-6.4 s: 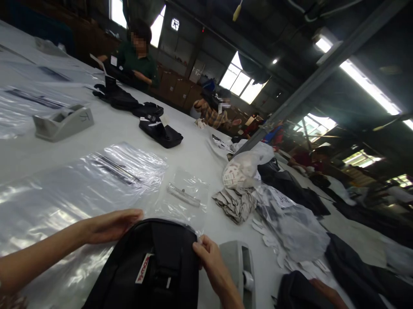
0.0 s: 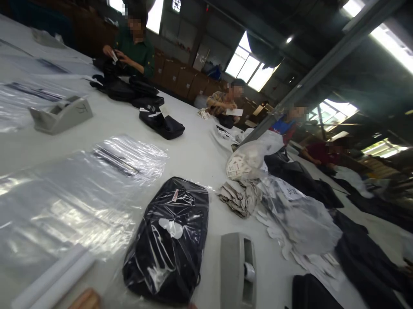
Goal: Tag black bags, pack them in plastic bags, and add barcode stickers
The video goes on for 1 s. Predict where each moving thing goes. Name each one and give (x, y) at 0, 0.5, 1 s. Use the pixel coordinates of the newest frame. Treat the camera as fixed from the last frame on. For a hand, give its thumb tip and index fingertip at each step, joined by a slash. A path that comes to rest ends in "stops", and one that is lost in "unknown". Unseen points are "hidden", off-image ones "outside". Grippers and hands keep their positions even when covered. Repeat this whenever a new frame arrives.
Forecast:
clear plastic bag: hidden (147, 295) outside

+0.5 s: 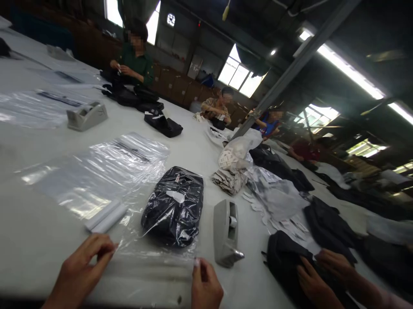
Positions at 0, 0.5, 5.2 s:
clear plastic bag: (168, 225) (161, 241) (163, 233)
left hand: (113, 253)/(108, 255) (104, 261)/(98, 258) (93, 270)/(114, 264)
right hand: (195, 264)/(192, 266) (182, 290)/(194, 267) (214, 278)/(210, 262)

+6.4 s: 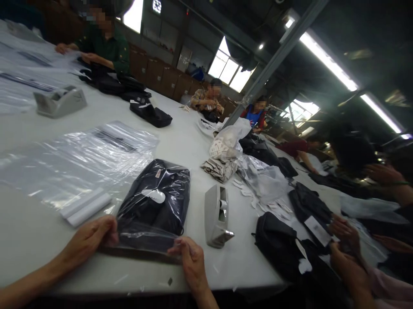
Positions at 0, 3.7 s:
right hand: (183, 238)/(173, 242) (228, 251)/(224, 263)

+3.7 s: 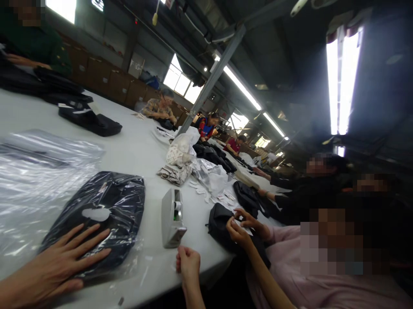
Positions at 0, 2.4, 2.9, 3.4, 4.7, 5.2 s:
black zippered bag: hidden hidden hidden (101, 221) (83, 214) (96, 216)
clear plastic bag: hidden hidden hidden (97, 225) (78, 215) (94, 218)
right hand: (181, 243)/(179, 256) (190, 214)/(186, 220) (185, 230)/(183, 234) (173, 239)/(171, 244) (57, 235)/(56, 217) (124, 214)/(126, 206)

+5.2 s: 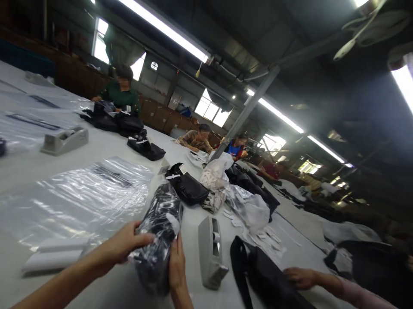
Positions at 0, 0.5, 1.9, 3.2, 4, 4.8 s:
white sheet of barcode stickers: (56, 256) (56, 256) (77, 295) outside outside (80, 228)
small barcode sticker: hidden hidden hidden outside (116, 297) (173, 201)
left hand: (158, 231)/(159, 228) (134, 256)/(136, 236) (88, 249)/(71, 271) outside (46, 270)/(45, 284) (130, 224)/(139, 208)
right hand: (171, 237)/(170, 228) (195, 250)/(198, 238) outside/(134, 256) outside/(103, 297) (126, 289)/(121, 304) (175, 198)/(175, 205)

